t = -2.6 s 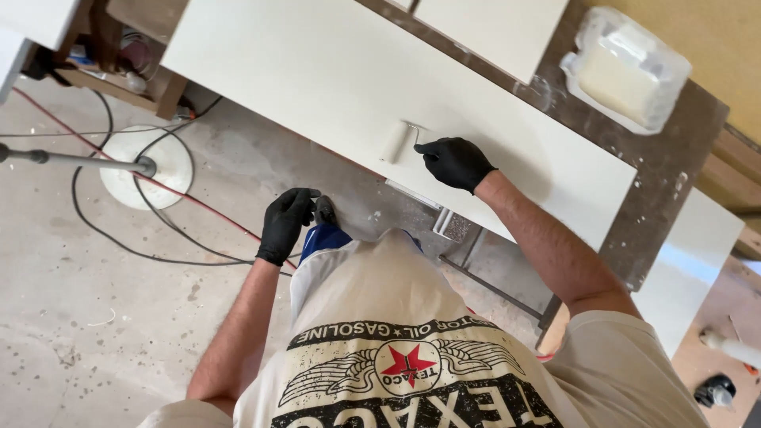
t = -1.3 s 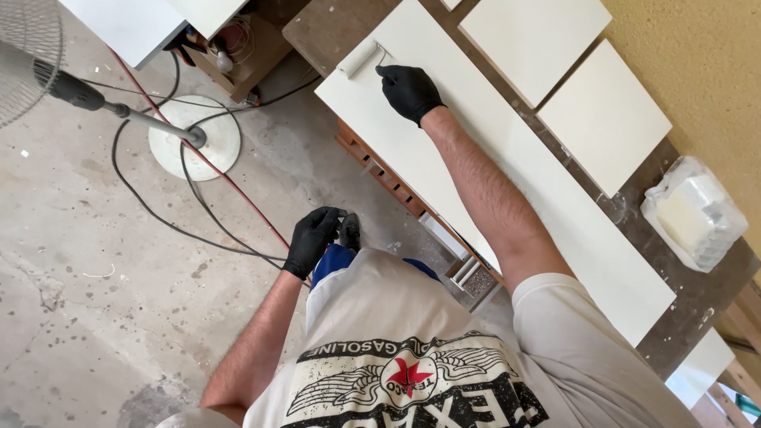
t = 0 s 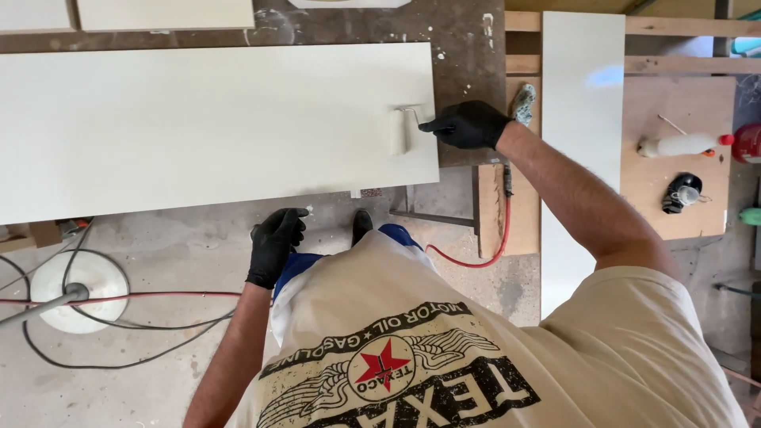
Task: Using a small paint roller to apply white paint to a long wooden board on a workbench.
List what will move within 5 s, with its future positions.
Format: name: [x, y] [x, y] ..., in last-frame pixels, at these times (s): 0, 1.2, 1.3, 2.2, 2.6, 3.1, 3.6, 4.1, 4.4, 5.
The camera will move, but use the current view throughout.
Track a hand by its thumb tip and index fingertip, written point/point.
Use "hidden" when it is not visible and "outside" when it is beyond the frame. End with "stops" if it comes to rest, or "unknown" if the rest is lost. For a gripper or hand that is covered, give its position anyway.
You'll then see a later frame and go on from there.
small paint roller: [405, 125] [352, 107] [323, 107] outside outside outside [146, 95] [361, 90] [429, 92] [441, 76]
left hand: [297, 209]/[305, 215] [266, 220]/[277, 221] [252, 223]/[265, 224] [97, 274]/[111, 268] [84, 286]/[98, 277] [88, 279]/[102, 275] [158, 236]/[172, 232] [289, 202]/[303, 204] [312, 195]/[322, 198] [306, 204]/[316, 207]
right hand: [444, 139]/[430, 133] [382, 115]/[373, 109] [352, 113]/[346, 108] [6, 116]/[8, 115] outside outside [175, 99]/[175, 92] [391, 95]/[383, 90] [460, 96]/[450, 85] [469, 77]/[458, 67]

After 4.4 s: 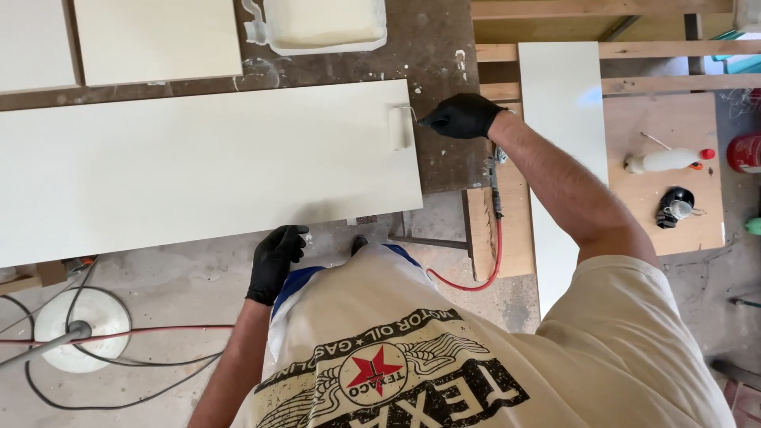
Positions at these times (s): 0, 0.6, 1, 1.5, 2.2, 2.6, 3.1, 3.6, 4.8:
small paint roller: [404, 124] [415, 109] [310, 111] [105, 133] outside outside outside [56, 122] [425, 89]
left hand: [294, 227]/[305, 229] [288, 236]/[298, 238] [240, 252]/[254, 250] [138, 287]/[153, 286] [90, 319]/[106, 318] [93, 314]/[107, 311] [99, 317]/[113, 315] [128, 284]/[146, 286] [335, 261]/[322, 234]
right hand: [433, 126]/[425, 117] [441, 109]/[431, 100] [336, 113]/[332, 108] [131, 137]/[133, 128] outside outside outside [79, 120]/[87, 116] [454, 80]/[443, 83]

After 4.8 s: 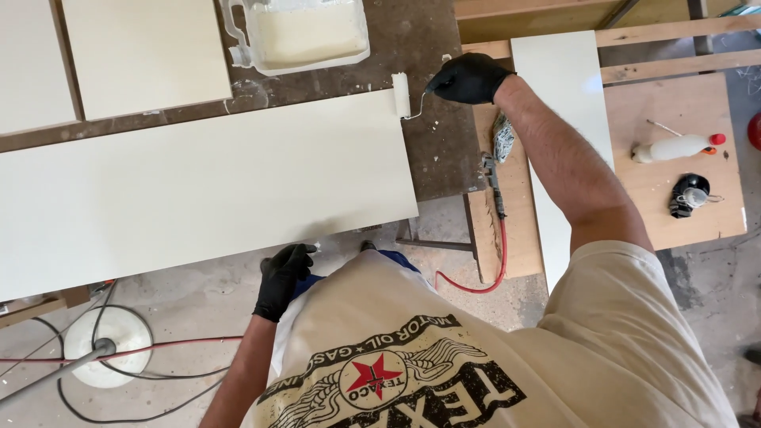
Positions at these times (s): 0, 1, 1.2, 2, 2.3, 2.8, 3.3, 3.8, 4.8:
small paint roller: [408, 99] [256, 123] [193, 133] outside outside [2, 164] [216, 129] [389, 109] [299, 130]
left hand: [329, 275]/[315, 250] [230, 269]/[243, 268] [206, 281]/[219, 280] [112, 338]/[125, 335] [107, 342]/[122, 336] [131, 330]/[142, 327] [221, 280]/[233, 284] [295, 265]/[306, 262] [255, 271]/[267, 272]
right hand: [436, 88]/[426, 91] [269, 119]/[278, 112] [206, 128]/[219, 123] outside outside [21, 154]/[30, 156] [230, 127]/[241, 118] [412, 101]/[411, 100] [318, 126]/[319, 121]

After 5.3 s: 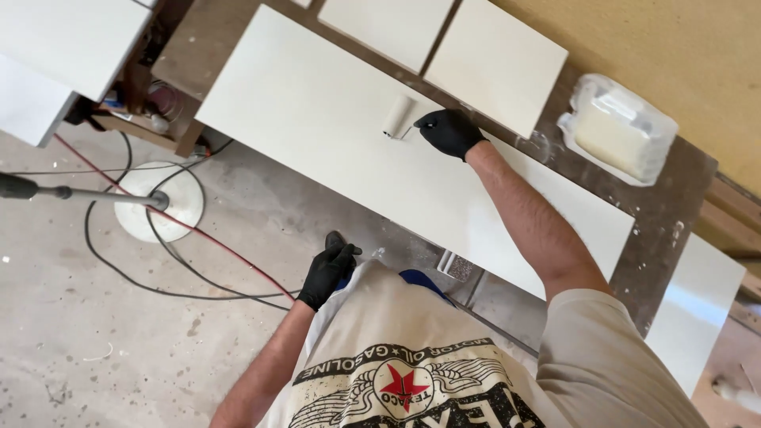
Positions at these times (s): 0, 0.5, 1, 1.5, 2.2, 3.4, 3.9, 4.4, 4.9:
small paint roller: [402, 120] [274, 47] [288, 54] [447, 149] [605, 256] [423, 156] [276, 81] [256, 74] [406, 166]
left hand: [350, 247]/[351, 251] [289, 250]/[297, 263] [296, 250]/[302, 262] [381, 249]/[384, 257] [486, 293]/[480, 301] [381, 262]/[385, 268] [301, 246]/[307, 252] [298, 254]/[305, 270] [366, 248]/[370, 254]
right hand: [418, 129]/[418, 126] [296, 50]/[287, 54] [305, 58]/[301, 60] [468, 157]/[464, 153] [630, 277]/[628, 263] [444, 166]/[440, 163] [295, 87]/[292, 91] [277, 83]/[270, 82] [427, 177]/[423, 176]

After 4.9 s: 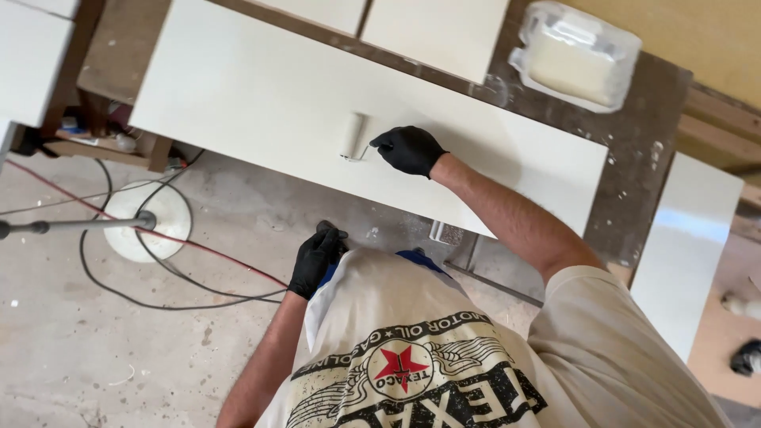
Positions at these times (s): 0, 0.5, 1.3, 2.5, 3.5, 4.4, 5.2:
small paint roller: [358, 139] [559, 210] [564, 223] [141, 106] [445, 205] [650, 211] [620, 111]
left hand: [336, 229]/[342, 234] [446, 245]/[445, 253] [451, 253]/[448, 259] [263, 250]/[282, 253] [393, 244]/[392, 251] [451, 262]/[450, 269] [414, 292]/[416, 275]
right hand: [381, 147]/[378, 147] [557, 216]/[549, 209] [562, 230]/[554, 222] [184, 108]/[179, 109] [457, 212]/[450, 207] [621, 224]/[631, 211] [595, 124]/[590, 125]

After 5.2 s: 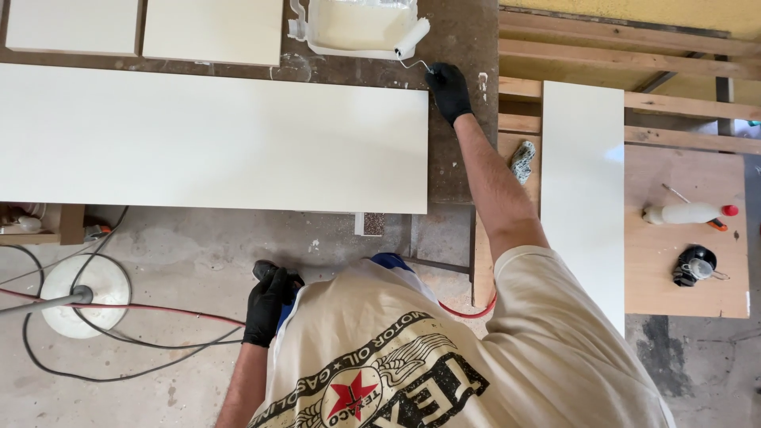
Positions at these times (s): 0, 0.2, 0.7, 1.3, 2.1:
long white wooden board: [190, 143] [190, 143] [190, 143] [190, 143] [173, 143]
left hand: [290, 288]/[287, 271] [284, 269]/[293, 276] [277, 272]/[283, 269] [2, 244]/[29, 234] outside
right hand: [426, 73]/[425, 75] [425, 74]/[424, 78] [438, 70]/[438, 64] [472, 222]/[452, 210] [443, 218]/[434, 194]

